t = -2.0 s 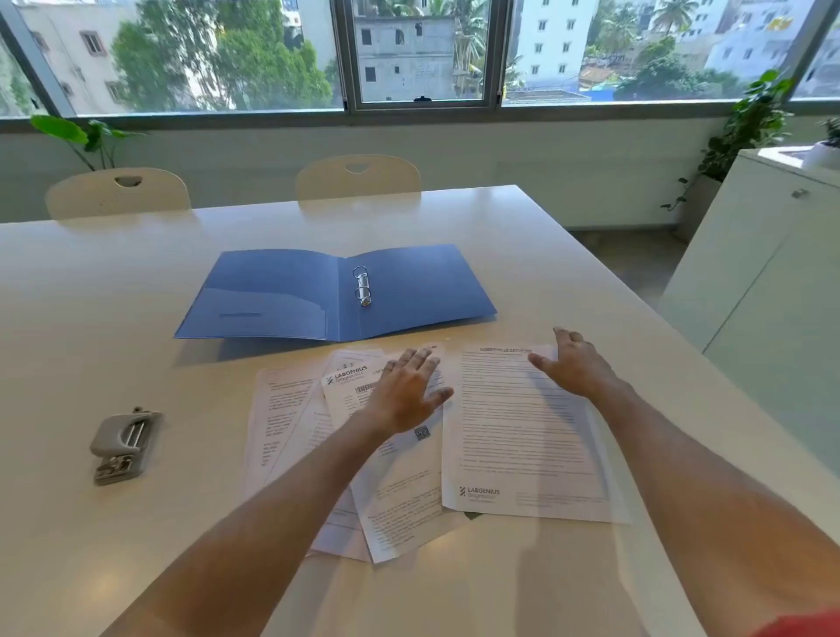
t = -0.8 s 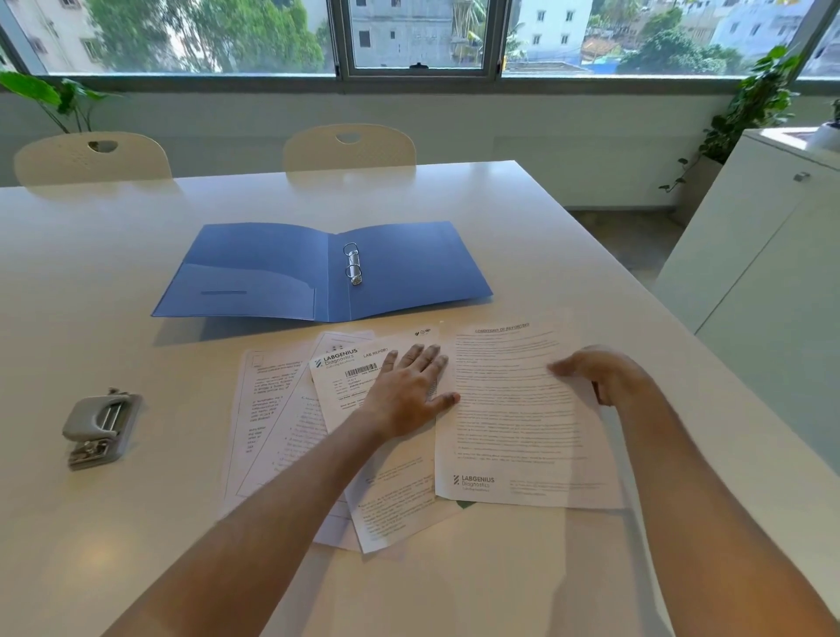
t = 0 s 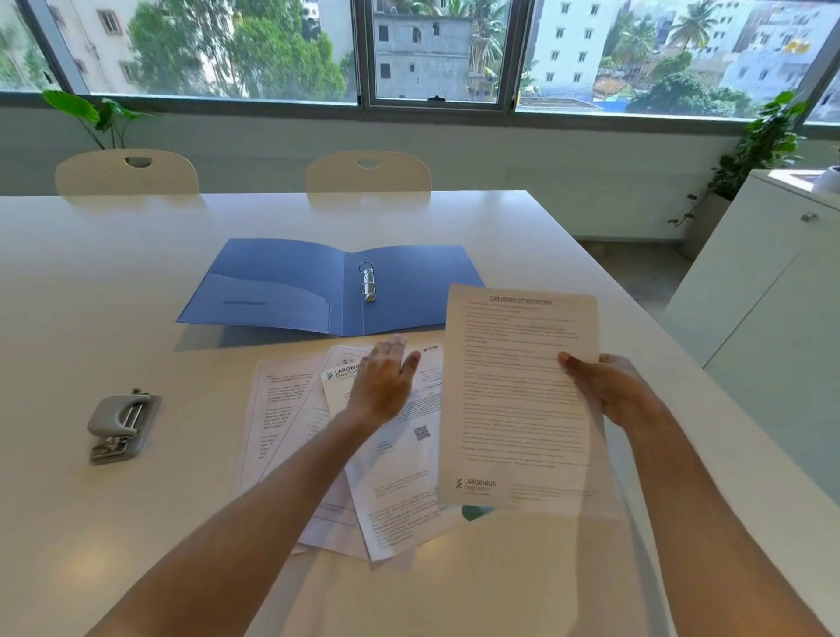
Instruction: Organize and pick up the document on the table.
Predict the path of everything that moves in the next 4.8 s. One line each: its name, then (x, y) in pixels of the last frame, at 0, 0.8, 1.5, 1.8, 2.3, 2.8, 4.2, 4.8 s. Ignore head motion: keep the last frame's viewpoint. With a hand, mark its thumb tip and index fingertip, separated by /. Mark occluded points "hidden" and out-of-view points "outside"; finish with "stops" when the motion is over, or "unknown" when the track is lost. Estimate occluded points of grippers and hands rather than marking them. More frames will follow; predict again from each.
stack of printed paper sheets: (520, 397) (455, 415) (455, 423) (448, 420) (432, 335) (428, 319) (420, 360) (403, 372)
left hand: (418, 351)/(402, 335) (387, 402)/(343, 360) (387, 376)/(355, 338) (376, 355)/(352, 323) (364, 320)/(371, 317) (377, 321)/(376, 307) (346, 382)/(326, 346) (321, 341)/(311, 323)
right hand: (557, 361)/(562, 366) (485, 372)/(485, 370) (492, 384)/(479, 374) (480, 380)/(473, 369) (487, 330)/(482, 312) (465, 324)/(466, 306) (457, 358)/(457, 352) (443, 371)/(440, 359)

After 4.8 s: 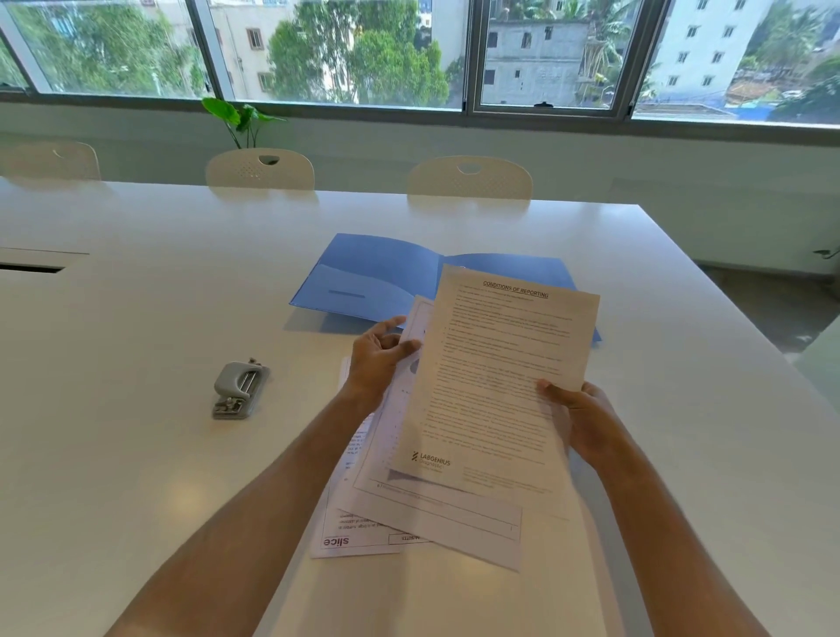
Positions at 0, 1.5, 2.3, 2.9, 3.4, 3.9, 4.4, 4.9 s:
stack of printed paper sheets: (493, 384) (472, 333) (467, 370) (453, 413) (449, 410) (441, 409) (429, 361) (421, 312)
left hand: (416, 341)/(407, 322) (426, 331)/(426, 312) (358, 311)/(377, 328) (386, 382)/(352, 348) (373, 374)/(345, 335) (381, 367)/(385, 360) (370, 327)/(368, 310) (353, 319)/(341, 294)
right hand: (536, 389)/(532, 376) (514, 350)/(518, 328) (507, 360)/(503, 344) (493, 402)/(488, 388) (486, 394)/(484, 381) (481, 395)/(479, 382) (486, 377)/(501, 359) (511, 363)/(496, 346)

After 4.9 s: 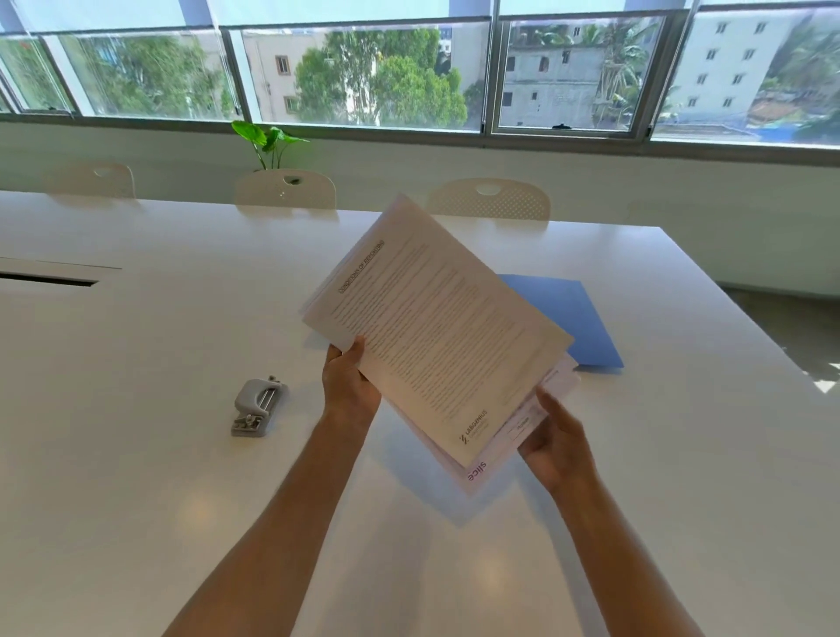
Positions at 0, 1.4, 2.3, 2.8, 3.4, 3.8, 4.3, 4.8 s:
stack of printed paper sheets: (440, 335) (454, 365) (461, 359) (477, 340) (462, 339) (474, 311) (479, 328) (480, 323)
left hand: (372, 340)/(361, 315) (384, 372)/(379, 348) (389, 374)/(388, 360) (334, 326)/(376, 346) (419, 340)/(417, 334) (425, 303)/(431, 293) (435, 329)/(439, 316) (433, 324)/(435, 316)
right hand: (531, 390)/(516, 371) (519, 378)/(519, 359) (520, 396)/(521, 381) (526, 385)/(526, 375) (515, 390)/(514, 380) (534, 337)/(534, 320) (516, 358)/(516, 341) (520, 356)/(518, 344)

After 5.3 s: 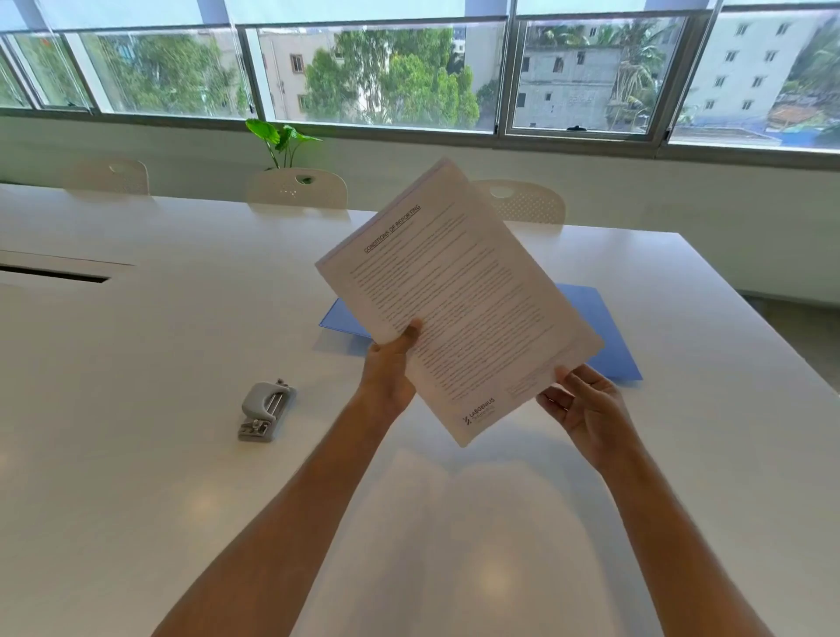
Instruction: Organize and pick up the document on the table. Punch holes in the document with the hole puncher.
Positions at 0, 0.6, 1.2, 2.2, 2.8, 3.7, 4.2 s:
stack of printed paper sheets: (458, 302) (467, 335) (463, 356) (462, 337) (503, 338) (506, 383) (487, 410)
left hand: (425, 325)/(420, 312) (374, 355)/(380, 332) (377, 339)/(382, 329) (394, 315)/(400, 306) (425, 298)/(432, 290) (423, 372)/(430, 377) (330, 365)/(333, 367)
right hand: (559, 371)/(548, 358) (547, 373)/(540, 374) (550, 370)/(542, 367) (572, 323)/(595, 286) (516, 289)/(504, 291) (550, 341)/(544, 346) (528, 376)/(522, 378)

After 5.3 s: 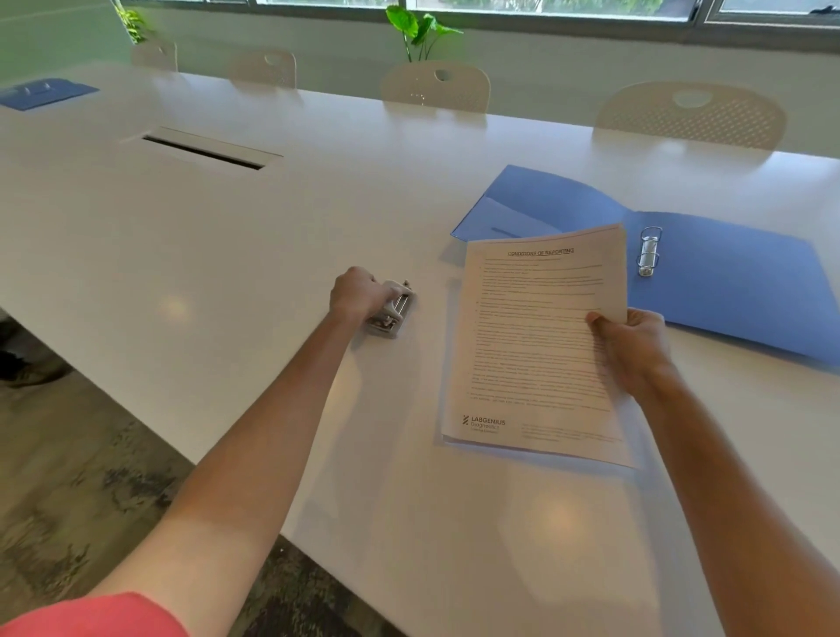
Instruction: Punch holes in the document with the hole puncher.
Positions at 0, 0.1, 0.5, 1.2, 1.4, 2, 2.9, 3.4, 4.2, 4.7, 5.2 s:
stack of printed paper sheets: (543, 344) (539, 346) (542, 346) (621, 371) (648, 387) (666, 409) (657, 400) (657, 396) (640, 386) (646, 380) (646, 385)
grey hole puncher: (388, 309) (388, 308) (402, 309) (530, 326) (573, 336) (618, 352) (627, 359) stops
left hand: (403, 291)/(380, 298) (407, 291)/(381, 297) (412, 299)/(400, 301) (491, 316)/(496, 316) (520, 323)/(526, 325) (547, 332)/(552, 333) (559, 336)/(563, 343) stops
right hand: (588, 316)/(584, 316) (583, 316)/(580, 317) (591, 318)/(584, 319) (687, 353)/(677, 351) (720, 370)/(712, 368) (742, 391)/(732, 390) (733, 386)/(724, 385) (733, 384)/(723, 382) (715, 372)/(706, 372) (719, 364)/(712, 365) (718, 369)/(712, 369)

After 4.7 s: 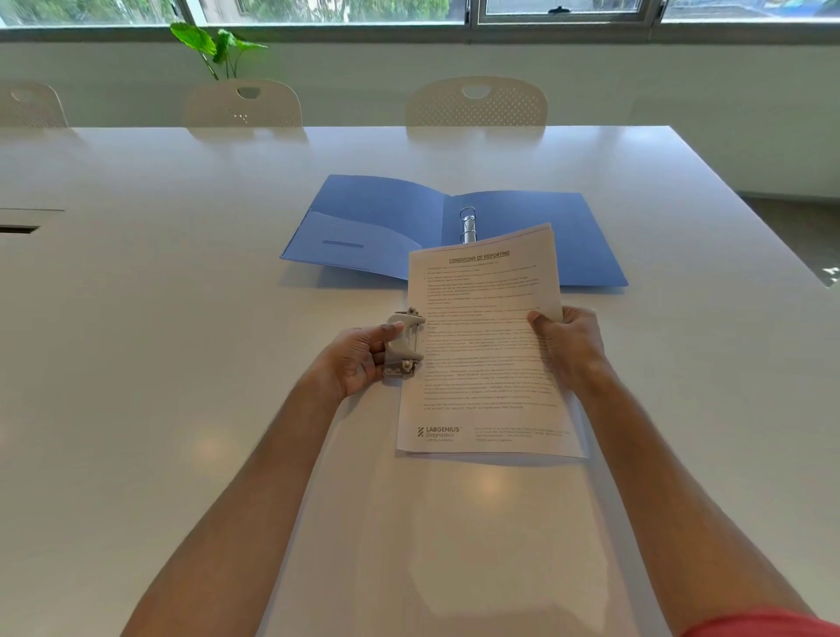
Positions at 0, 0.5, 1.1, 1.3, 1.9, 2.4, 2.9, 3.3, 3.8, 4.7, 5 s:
grey hole puncher: (403, 344) (403, 344) (404, 345) (404, 346) (402, 346) (404, 345) (403, 346) (403, 347) (400, 345) (262, 338) (267, 339)
left hand: (405, 333)/(411, 334) (404, 332)/(410, 334) (401, 333)/(410, 339) (402, 333)/(407, 338) (402, 334)/(404, 339) (401, 334)/(405, 338) (402, 336)/(406, 338) (400, 336)/(405, 339) (403, 331)/(410, 334) (279, 324)/(266, 328) (282, 322)/(272, 328)

